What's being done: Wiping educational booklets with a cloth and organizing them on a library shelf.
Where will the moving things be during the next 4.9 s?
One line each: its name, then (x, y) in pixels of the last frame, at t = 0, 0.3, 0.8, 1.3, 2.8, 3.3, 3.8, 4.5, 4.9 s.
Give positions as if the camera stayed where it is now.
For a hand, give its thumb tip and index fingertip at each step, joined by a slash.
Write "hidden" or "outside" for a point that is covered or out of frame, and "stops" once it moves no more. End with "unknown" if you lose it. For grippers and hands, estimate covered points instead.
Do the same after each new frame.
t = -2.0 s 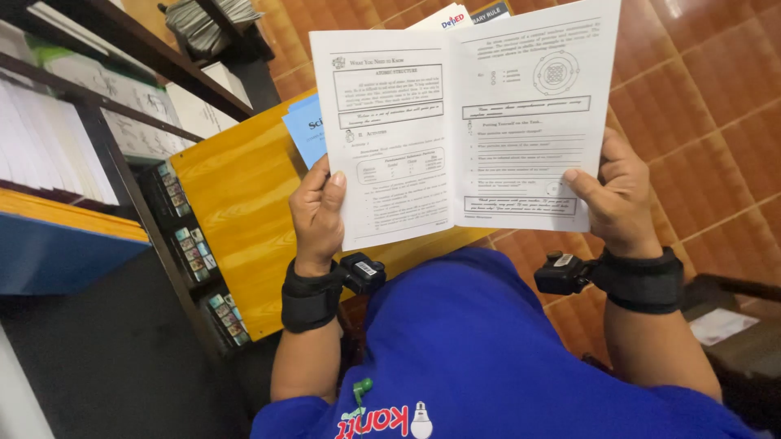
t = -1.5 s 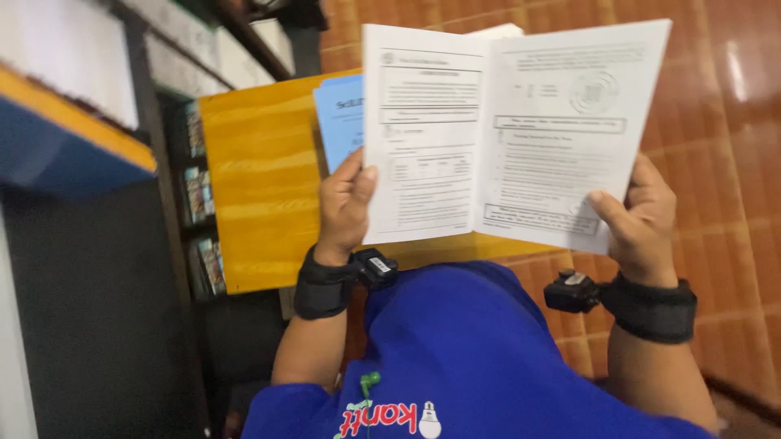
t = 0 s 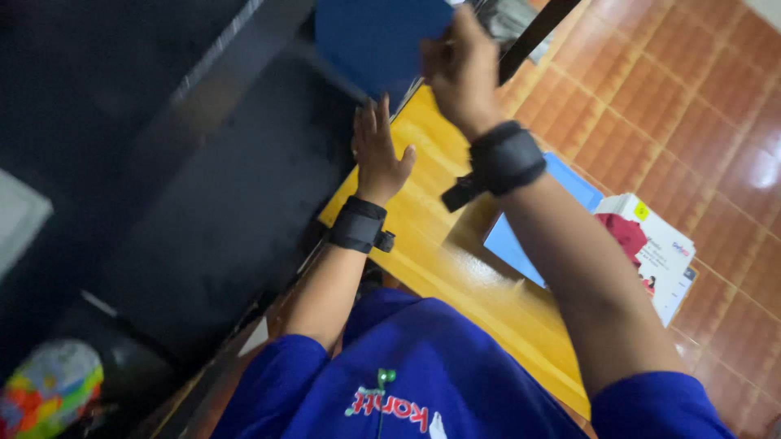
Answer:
blue SciLINKS booklet: (537, 226) (537, 226) (537, 226) (537, 226) (725, 236) (751, 263) (742, 309) outside outside
red cloth: (622, 234) (622, 234) (622, 234) (630, 214) outside outside outside (732, 330) (707, 324)
left hand: (413, 148)/(381, 95) (409, 146)/(378, 95) (409, 141)/(375, 93) (429, 147)/(409, 96) (586, 320)/(638, 229) (594, 345)/(647, 288) (614, 297)/(651, 260) (666, 373)/(711, 298) (650, 373)/(714, 298)
right hand: (430, 40)/(432, 18) (415, 18)/outside (449, 92)/(469, 69) (590, 232)/(623, 213) (598, 320)/(636, 314) (643, 356)/(701, 345) (736, 350)/(755, 320) (652, 316)/(694, 281) (641, 318)/(719, 294)

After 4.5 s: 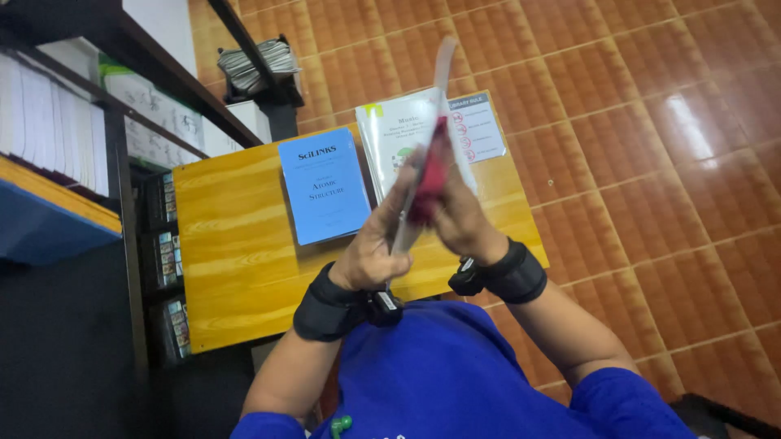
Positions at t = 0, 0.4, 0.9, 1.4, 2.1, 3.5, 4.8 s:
blue SciLINKS booklet: (425, 146) (405, 133) (399, 171) (366, 171) (310, 140) (460, 176) (485, 205)
red cloth: (431, 174) (397, 197) (419, 154) (400, 162) (444, 135) (330, 167) (330, 167)
left hand: (405, 255)/(402, 166) (400, 264)/(390, 169) (353, 268)/(376, 194) (331, 255)/(356, 196) (284, 183)/(298, 163) (444, 242)/(463, 204) (375, 178)/(392, 177)
right hand: (428, 199)/(429, 147) (402, 216)/(416, 153) (400, 185)/(411, 136) (393, 198)/(399, 148) (436, 169)/(451, 124) (424, 260)/(476, 192) (554, 297)/(573, 255)

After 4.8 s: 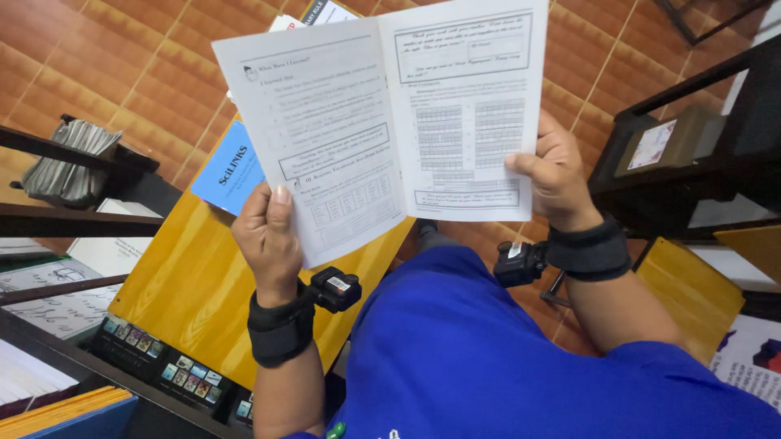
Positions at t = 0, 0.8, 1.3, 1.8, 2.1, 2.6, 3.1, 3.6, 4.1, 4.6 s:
blue SciLINKS booklet: (393, 128) (400, 126) (386, 124) (357, 123) (346, 130) (284, 187) (242, 285) outside outside outside
left hand: (278, 191)/(292, 174) (281, 192)/(293, 177) (273, 200)/(284, 186) (259, 220)/(266, 204) (260, 233)/(266, 217) (297, 254)/(267, 221) (256, 364)/(224, 350) outside (196, 407)/outside (194, 409)/outside
right hand: (510, 157)/(496, 109) (524, 157)/(513, 110) (512, 150)/(499, 105) (487, 132)/(469, 80) (469, 126)/(448, 82) (337, 249)/(284, 208) (263, 262)/(218, 227) outside outside (151, 383)/(115, 379)

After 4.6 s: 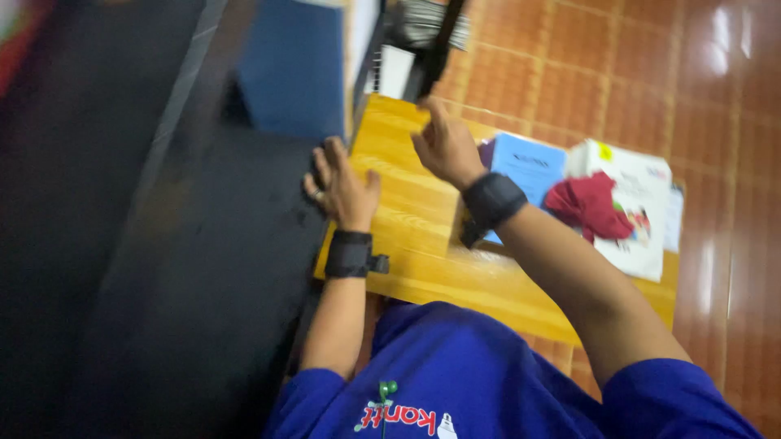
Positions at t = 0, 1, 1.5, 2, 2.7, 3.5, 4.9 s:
blue SciLINKS booklet: (527, 177) (575, 188) (619, 203) outside outside outside outside
red cloth: (589, 205) (604, 207) (629, 242) outside outside (692, 307) outside
left hand: (371, 172)/(333, 139) (490, 207)/(475, 180) (484, 212)/(477, 201) (607, 290)/(640, 226) (625, 325)/(723, 288) (632, 312)/(733, 268) (599, 316)/(691, 277)
right hand: (416, 135)/(423, 108) (563, 221)/(577, 222) (578, 242)/(586, 243) (680, 259)/(740, 219) (693, 284)/(733, 273) (627, 302)/(634, 279) (683, 259)/(767, 236)

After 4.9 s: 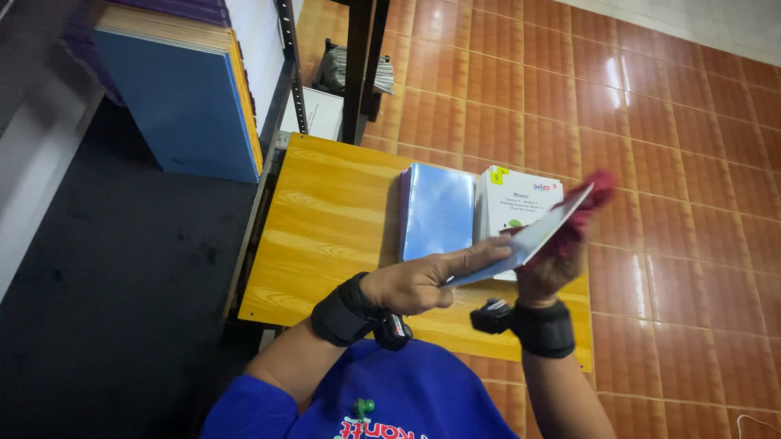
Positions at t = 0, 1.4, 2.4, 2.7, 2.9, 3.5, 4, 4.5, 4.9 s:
blue SciLINKS booklet: (525, 238) (368, 201) (457, 198) (461, 201) (465, 204) (469, 233) (481, 239) (479, 242) (471, 241)
red cloth: (578, 217) (527, 189) (559, 160) stops
left hand: (445, 299)/(508, 245) (342, 209)/(354, 196) (451, 253)/(455, 210) (453, 255)/(460, 213) (453, 252)/(460, 216) (378, 221)/(386, 207) (389, 223)/(395, 209) (388, 230)/(394, 213) (383, 232)/(386, 216)
right hand: (515, 234)/(570, 201) (494, 219)/(508, 195) (441, 272)/(462, 198) (446, 272)/(466, 204) (452, 271)/(467, 209) (551, 283)/(553, 250) (561, 291)/(566, 256) (558, 289)/(559, 256) (551, 284)/(551, 254)

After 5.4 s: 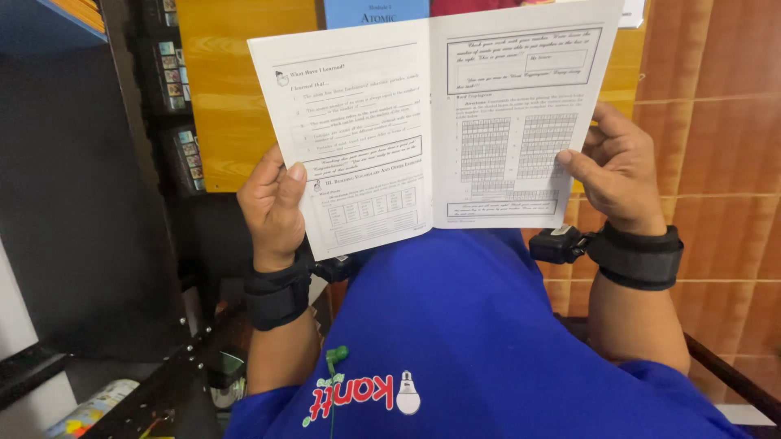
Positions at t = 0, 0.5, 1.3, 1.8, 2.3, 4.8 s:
blue SciLINKS booklet: (432, 127) (430, 130) (391, 117) (309, 130) (21, 138) outside
left hand: (298, 169)/(307, 136) (296, 168)/(303, 136) (276, 179)/(279, 138) (262, 212)/(256, 181) (170, 221)/(117, 205) (314, 97)/(294, 90)
right hand: (561, 153)/(565, 101) (555, 155)/(559, 108) (509, 147)/(514, 88) (311, 143)/(299, 42) (44, 131)/(5, 121) unknown

